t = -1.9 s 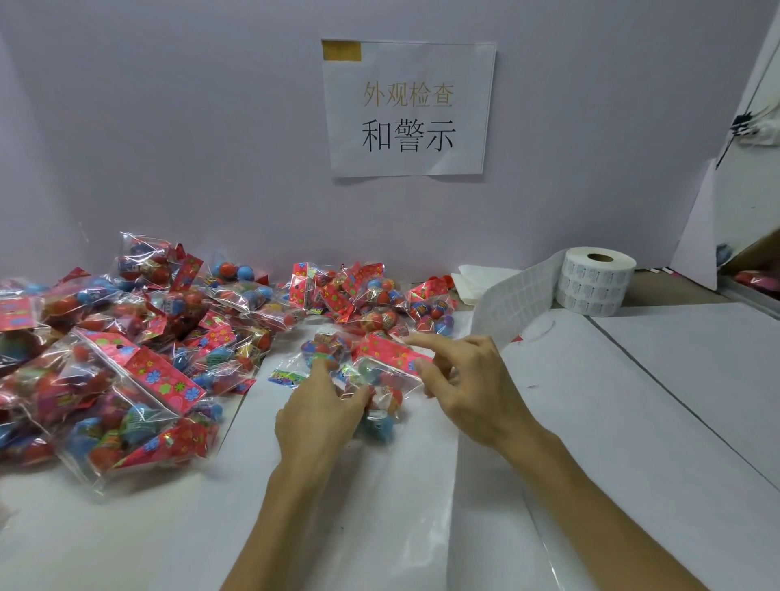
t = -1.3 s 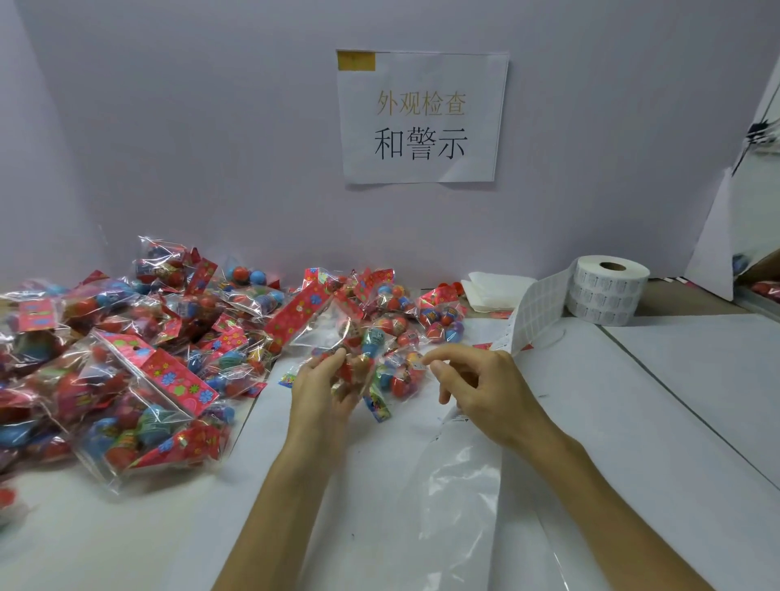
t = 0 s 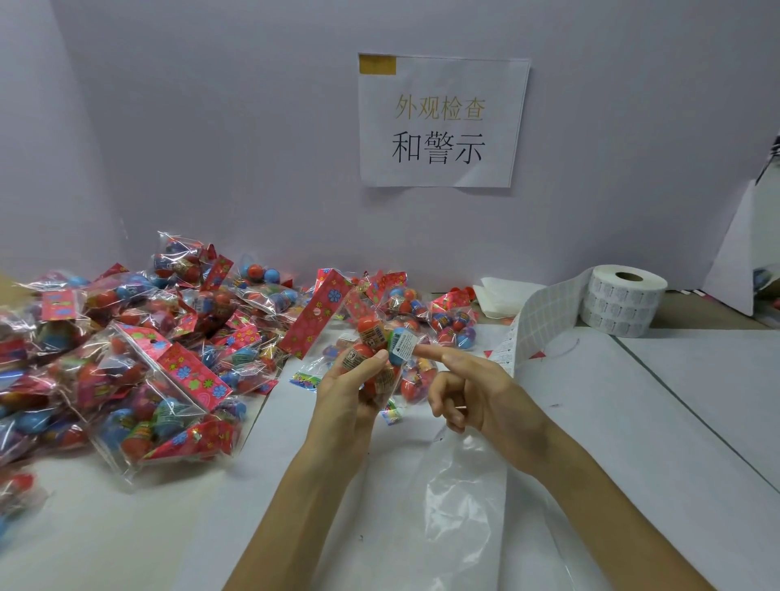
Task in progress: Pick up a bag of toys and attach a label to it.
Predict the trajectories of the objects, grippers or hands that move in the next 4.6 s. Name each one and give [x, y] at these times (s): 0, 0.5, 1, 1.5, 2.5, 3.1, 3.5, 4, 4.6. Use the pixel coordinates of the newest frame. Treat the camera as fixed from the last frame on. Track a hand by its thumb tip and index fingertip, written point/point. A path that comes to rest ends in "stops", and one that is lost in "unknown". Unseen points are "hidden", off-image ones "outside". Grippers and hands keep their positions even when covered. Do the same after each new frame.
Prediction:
clear toy bag with red header: [356, 341] [357, 342] [393, 338] [391, 338] [391, 336] [390, 336] [396, 341] stops
small white label: [403, 345] [404, 342] [436, 360] [433, 369] [429, 364] [426, 359] [427, 366] [426, 368] hidden
left hand: [388, 356]/[388, 344] [388, 356]/[385, 343] [419, 366]/[415, 351] [422, 361]/[414, 347] [417, 365]/[408, 351] [437, 374]/[398, 346] [441, 376]/[373, 328] [433, 380]/[381, 332] [429, 379]/[388, 333]
right hand: [442, 353]/[409, 345] [420, 373]/[411, 333] [430, 360]/[434, 347] [439, 355]/[434, 354] [420, 379]/[428, 347] [434, 362]/[431, 347] [434, 358]/[434, 350] [430, 367]/[433, 355] [432, 376]/[433, 357]

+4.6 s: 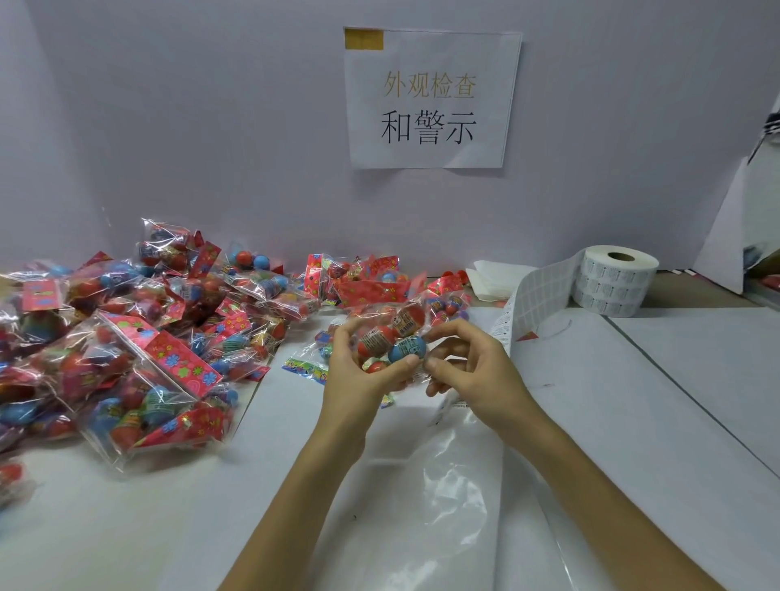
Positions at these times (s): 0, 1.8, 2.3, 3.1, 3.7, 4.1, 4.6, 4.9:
clear toy bag with red header: [388, 329] [437, 386] [564, 285] hidden hidden hidden hidden hidden
clear toy bag with red header: [447, 297] [447, 297] [447, 297] [447, 297] [440, 297] [443, 296] [419, 331] [423, 335]
left hand: [420, 361]/[379, 317] [440, 368]/[431, 352] [391, 333]/[397, 335] [424, 386]/[432, 385] [421, 387]/[427, 376] [425, 352]/[421, 345] [423, 354]/[399, 326] [425, 360]/[401, 326]
right hand: [424, 358]/[424, 340] [440, 375]/[436, 352] [597, 277]/[592, 267] [499, 242]/[492, 224] [446, 319]/[441, 303] [451, 295]/[437, 284] [429, 342]/[429, 320] [427, 341]/[429, 327]

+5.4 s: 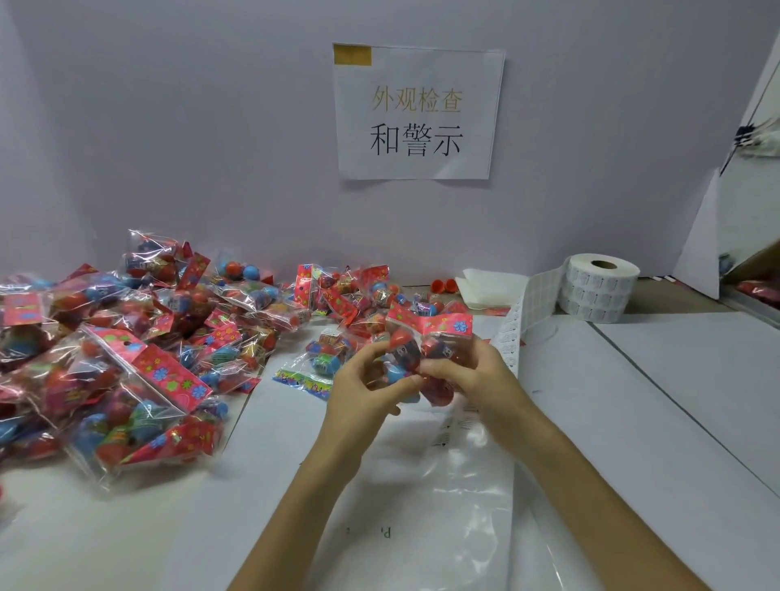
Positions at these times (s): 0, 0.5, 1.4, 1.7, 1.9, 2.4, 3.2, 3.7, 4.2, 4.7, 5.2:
clear toy bag with red header: [423, 356] [425, 366] [418, 358] [414, 374] [407, 380] [402, 373] [381, 369] [339, 363] stops
label backing strip from roll: [507, 347] [507, 347] [507, 347] [507, 347] [507, 347] [507, 347] [507, 347] [468, 380] [438, 360] [450, 351] [449, 353]
left hand: [420, 377]/[404, 344] [418, 360]/[400, 333] [419, 380]/[395, 349] [410, 353]/[416, 354] [400, 356]/[409, 363] [383, 350]/[394, 355] [367, 347]/[347, 335] [364, 355]/[348, 332] [396, 382]/[400, 360] [417, 382]/[414, 354] [411, 368]/[408, 362]
right hand: [422, 359]/[420, 343] [434, 348]/[434, 346] [431, 343]/[426, 357] [416, 359]/[414, 359] [412, 363]/[411, 369] [412, 356]/[417, 371] [469, 337]/[475, 313] [454, 360]/[489, 332] [430, 388]/[415, 381] [426, 376]/[416, 359] [424, 371]/[416, 363]

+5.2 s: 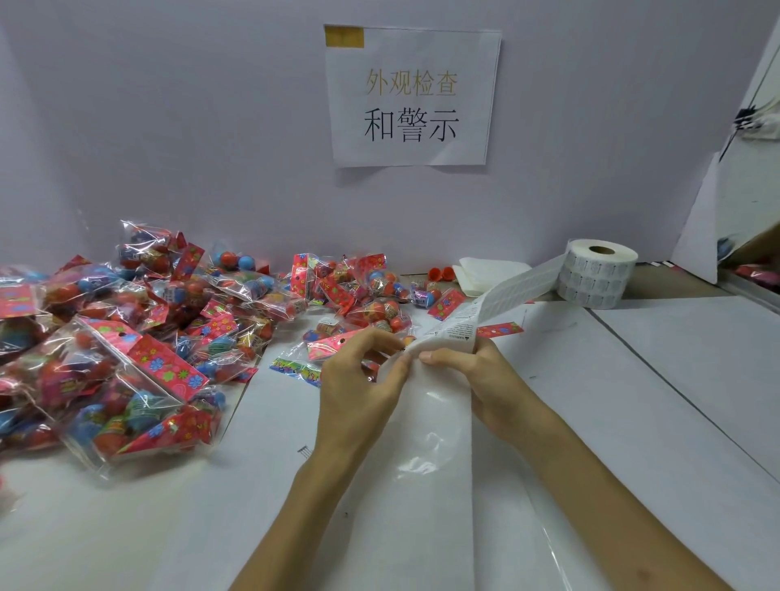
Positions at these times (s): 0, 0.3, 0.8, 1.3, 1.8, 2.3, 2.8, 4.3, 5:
clear toy bag with red header: [334, 351] [334, 351] [334, 351] [334, 351] [334, 351] [334, 351] [364, 365] [348, 327] [337, 329]
small white label: hidden hidden [411, 342] [400, 339] [386, 328] [407, 341] [409, 347] [416, 313] [388, 337]
label backing strip from roll: [445, 338] [446, 336] [447, 335] [445, 337] [517, 365] stops
left hand: [408, 355]/[405, 349] [408, 352]/[407, 345] [401, 349]/[409, 345] [385, 342]/[394, 343] [375, 331]/[374, 319] [400, 352]/[394, 323] [349, 365]/[348, 332] [377, 346]/[366, 335] [362, 329]/[361, 326]
right hand: [421, 358]/[412, 350] [420, 356]/[410, 350] [417, 354]/[413, 342] [417, 355]/[419, 342] [498, 302]/[486, 323] [418, 339]/[421, 331] [409, 358]/[406, 345] [435, 342]/[420, 325] [413, 359]/[392, 343]

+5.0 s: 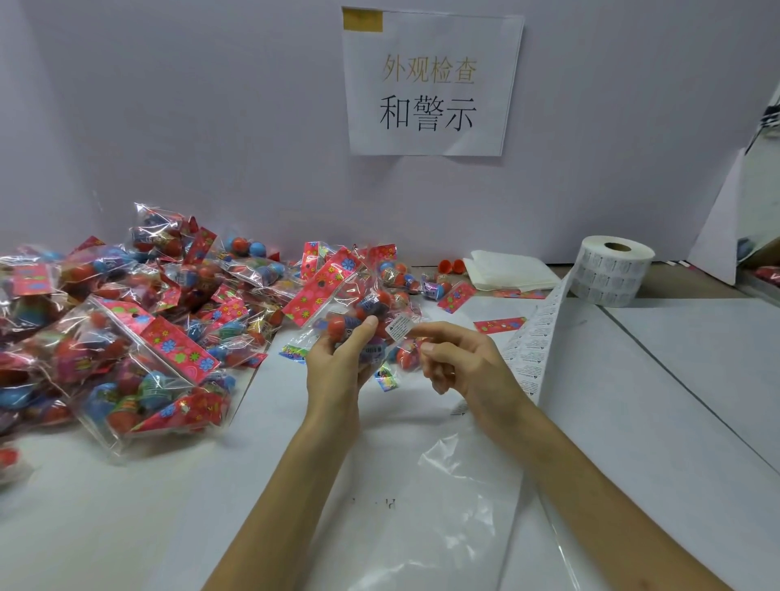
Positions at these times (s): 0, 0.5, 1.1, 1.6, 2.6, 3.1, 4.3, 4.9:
clear toy bag with red header: [349, 317] [350, 317] [348, 323] [363, 317] [385, 315] [379, 316] [388, 314] [377, 318]
small white label: [400, 327] [399, 325] [392, 322] [412, 330] [419, 341] [415, 340] [419, 344] [415, 338]
left hand: [373, 317]/[372, 315] [376, 317]/[368, 316] [373, 316]/[365, 318] [389, 319]/[377, 314] [397, 322]/[391, 322] [405, 327]/[380, 317] [428, 346]/[399, 317] [402, 325]/[383, 316]
right hand: [424, 349]/[403, 333] [421, 347]/[405, 326] [412, 364]/[400, 317] [415, 331]/[433, 296] [427, 325]/[416, 330] [425, 331]/[411, 325] [421, 331]/[421, 329] [418, 335]/[409, 326]

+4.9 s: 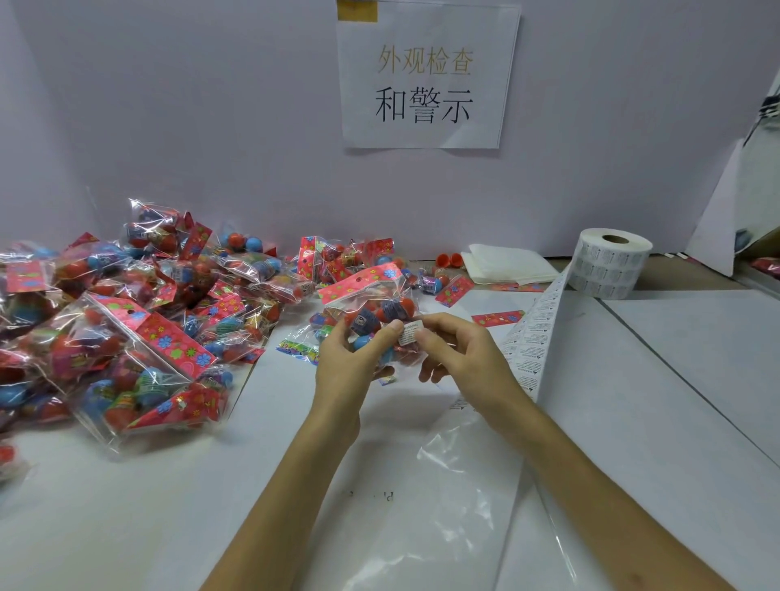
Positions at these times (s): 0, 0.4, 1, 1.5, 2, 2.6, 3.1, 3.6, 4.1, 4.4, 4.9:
clear toy bag with red header: [374, 312] [375, 310] [371, 309] [381, 310] [411, 326] [425, 336] [429, 380] [513, 289] hidden hidden hidden
small white label: [412, 331] [418, 331] [411, 329] [416, 338] [437, 369] [434, 382] [417, 427] hidden hidden hidden hidden
left hand: [399, 319]/[380, 310] [405, 320]/[387, 309] [404, 317]/[381, 307] [421, 331]/[394, 309] [429, 357]/[411, 322] [411, 324]/[413, 339] [423, 354]/[432, 368] unknown
right hand: [415, 329]/[406, 320] [407, 337]/[408, 323] [419, 332]/[404, 319] [424, 324]/[417, 328] [431, 315]/[430, 313] [430, 330]/[431, 327] [440, 340]/[436, 341] [549, 262]/[553, 256] [687, 301]/[684, 285] [518, 246]/[506, 237] [413, 328]/[422, 322]

